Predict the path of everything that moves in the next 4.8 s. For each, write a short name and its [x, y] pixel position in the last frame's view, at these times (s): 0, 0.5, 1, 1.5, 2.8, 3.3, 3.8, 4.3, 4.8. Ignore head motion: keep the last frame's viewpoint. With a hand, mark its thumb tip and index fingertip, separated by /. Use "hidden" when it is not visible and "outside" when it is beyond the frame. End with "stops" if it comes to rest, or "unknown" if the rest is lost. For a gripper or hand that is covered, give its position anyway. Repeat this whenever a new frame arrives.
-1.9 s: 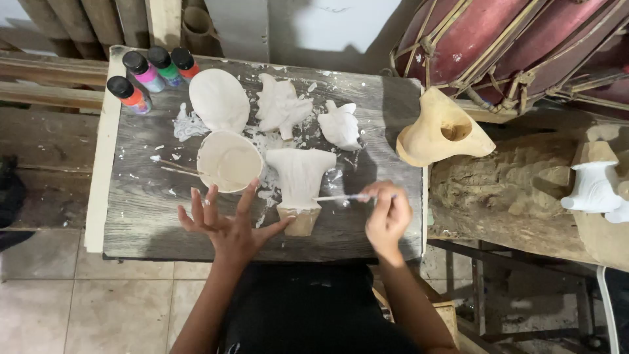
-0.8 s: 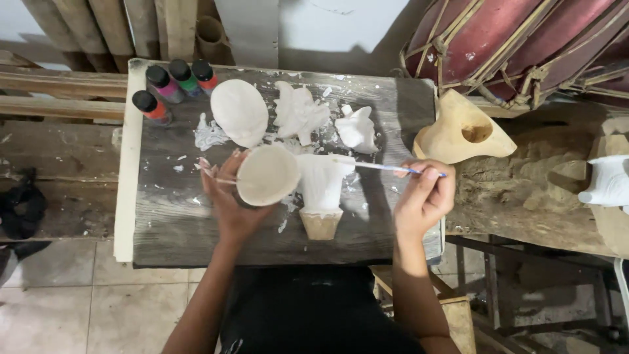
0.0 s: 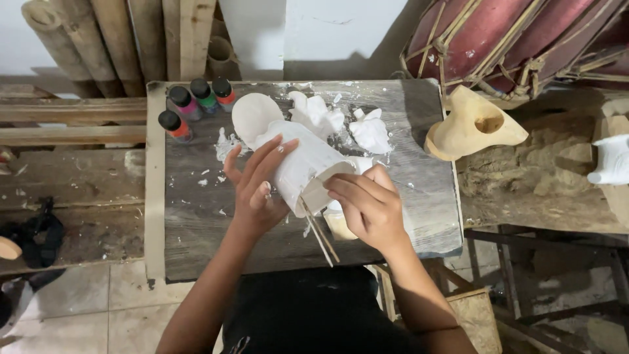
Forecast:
white paint cup with stirring sticks: [305, 168] [309, 168] [287, 181] stops
thin blue paintbrush: [321, 182] [383, 179] [404, 183] [398, 161] [396, 189] [398, 159] [395, 201] [399, 146] [384, 179]
left hand: [308, 176]/[269, 190] [316, 189]/[248, 143] [306, 211]/[267, 168] [304, 213]/[261, 178] [339, 219]/[260, 208] stops
right hand: [331, 188]/[325, 186] [436, 176]/[416, 179] [440, 170]/[423, 176] [433, 143]/[417, 152] [428, 173]/[412, 184] [430, 146]/[414, 155] [429, 193]/[414, 204] [426, 128]/[410, 139] [408, 178]/[395, 179]

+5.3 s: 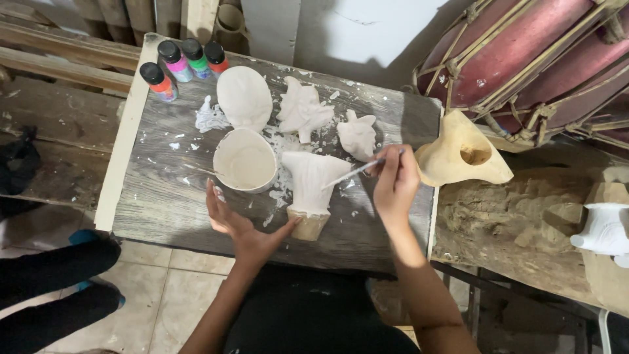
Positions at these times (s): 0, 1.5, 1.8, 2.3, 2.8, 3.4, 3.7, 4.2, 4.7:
thin blue paintbrush: [358, 171] [334, 154] [307, 135] [306, 163] [314, 159] [325, 153] [339, 154] [308, 140] [301, 160]
left hand: [296, 216]/[214, 186] [268, 198]/[215, 153] [264, 192]/[184, 145] [260, 191]/[204, 135] [255, 184]/[186, 148] [264, 182]/[210, 123] [260, 183]/[221, 135] [252, 194]/[199, 142] [255, 185]/[201, 136]
right hand: [397, 148]/[380, 160] [366, 130]/[352, 142] [320, 110]/[319, 124] [317, 158]/[315, 162] [246, 169]/[243, 171] [368, 150]/[348, 154] [376, 144]/[359, 150] [328, 122]/[322, 133] [316, 149]/[312, 160]

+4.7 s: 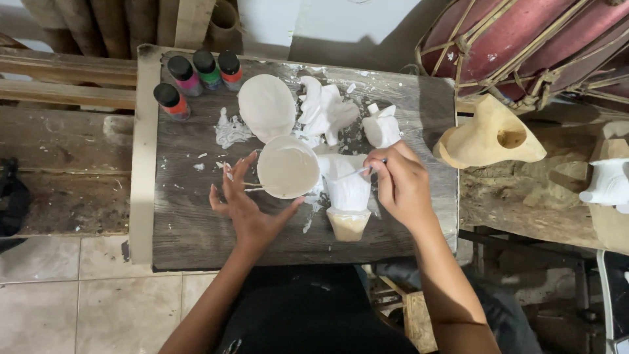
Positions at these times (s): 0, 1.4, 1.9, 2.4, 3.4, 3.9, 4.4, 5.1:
white paint cup with stirring sticks: [289, 167] [289, 167] [289, 167] [289, 167] [298, 177] [347, 187] [374, 189] [305, 174]
thin blue paintbrush: [357, 172] [337, 157] [337, 156] [337, 155] [429, 171] [380, 194] [393, 195] [435, 164]
left hand: [302, 198]/[245, 160] [304, 198]/[235, 157] [303, 197]/[232, 158] [306, 196]/[227, 159] [316, 192]/[269, 160] [354, 198]/[315, 207] [374, 199]/[354, 216] [331, 191]/[278, 171]
right hand: [372, 160]/[366, 170] [344, 138]/[345, 146] [337, 172]/[344, 175] [347, 136]/[347, 144] [471, 174]/[450, 172] [397, 208]/[384, 199] [414, 203]/[397, 198] [483, 153]/[462, 158]

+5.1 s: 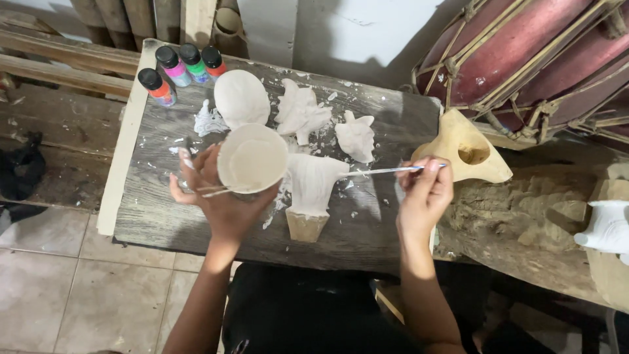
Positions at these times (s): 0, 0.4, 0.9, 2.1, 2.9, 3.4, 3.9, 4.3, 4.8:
white paint cup with stirring sticks: [253, 161] [244, 163] [246, 167] [244, 165] [258, 173] [279, 158] [289, 152] [273, 154] [245, 155]
thin blue paintbrush: [389, 170] [378, 162] [366, 193] [373, 180] [382, 182] [353, 176] [324, 169] [380, 175] [369, 183]
left hand: [278, 182]/[219, 151] [274, 186]/[214, 159] [277, 190]/[222, 162] [273, 200]/[214, 171] [279, 187]/[238, 148] [295, 167]/[229, 156] [292, 159]/[264, 115] [283, 188]/[248, 127] [270, 180]/[223, 141]
right hand: [437, 163]/[417, 167] [410, 148]/[393, 155] [392, 197]/[379, 198] [409, 174]/[388, 178] [425, 185]/[403, 180] [311, 180]/[307, 175] [351, 174]/[334, 174] [428, 174]/[408, 178] [411, 169]/[393, 174]

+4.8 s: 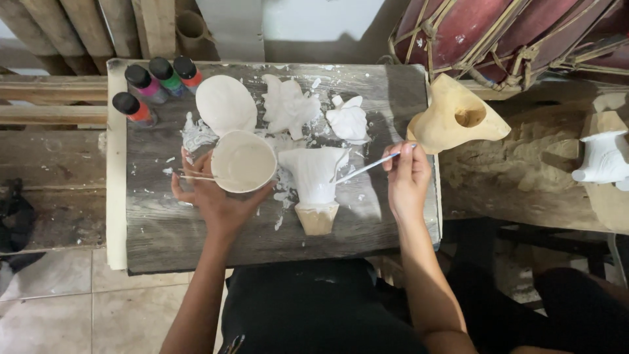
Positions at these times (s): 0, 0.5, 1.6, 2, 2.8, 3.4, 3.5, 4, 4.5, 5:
thin blue paintbrush: [371, 165] [377, 151] [370, 155] [371, 202] [365, 200] [369, 189] [373, 176] [371, 162] [374, 140] [357, 127]
left hand: [273, 183]/[218, 153] [283, 203]/[192, 192] [313, 213]/[243, 198] [313, 212]/[240, 196] [310, 204]/[253, 187] [322, 210]/[266, 177] stops
right hand: [411, 143]/[394, 152] [413, 139]/[393, 145] [412, 146]/[392, 152] [407, 200]/[390, 204] [399, 195]/[385, 201] [406, 181]/[389, 187] [413, 167]/[394, 173] [408, 147]/[390, 155] [402, 122]/[386, 135] [385, 102]/[372, 119]

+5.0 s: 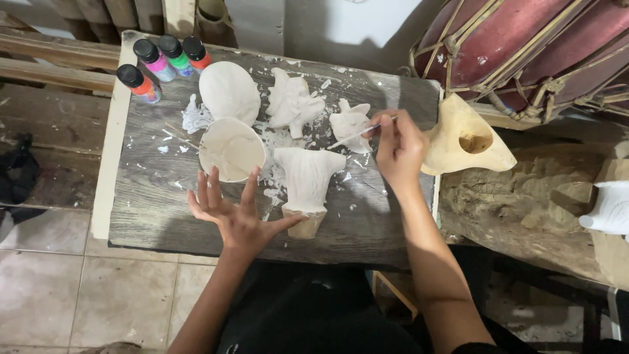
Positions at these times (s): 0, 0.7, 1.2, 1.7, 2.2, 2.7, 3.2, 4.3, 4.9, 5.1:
thin blue paintbrush: [358, 135] [361, 139] [368, 169] [363, 188] [289, 158] [257, 162] stops
white-painted wooden puppet torso: [307, 188] [307, 188] [307, 188] [307, 188] [307, 188] [307, 188] [308, 189] [324, 178] [327, 174] [327, 174]
left hand: [305, 210]/[257, 169] [305, 211]/[256, 170] [304, 210]/[256, 169] [296, 209]/[244, 169] [266, 204]/[213, 172] [215, 194]/[163, 165] [270, 229]/[271, 219] [303, 224]/[300, 197] [303, 210]/[298, 176] [301, 206]/[298, 174]
right hand: [387, 114]/[372, 129] [388, 122]/[373, 136] [391, 163]/[375, 168] [392, 186]/[376, 192] [308, 177]/[297, 165] [353, 176]/[347, 163] [321, 222]/[320, 220] [319, 225]/[332, 199] [327, 211]/[341, 193] [327, 209]/[341, 192]

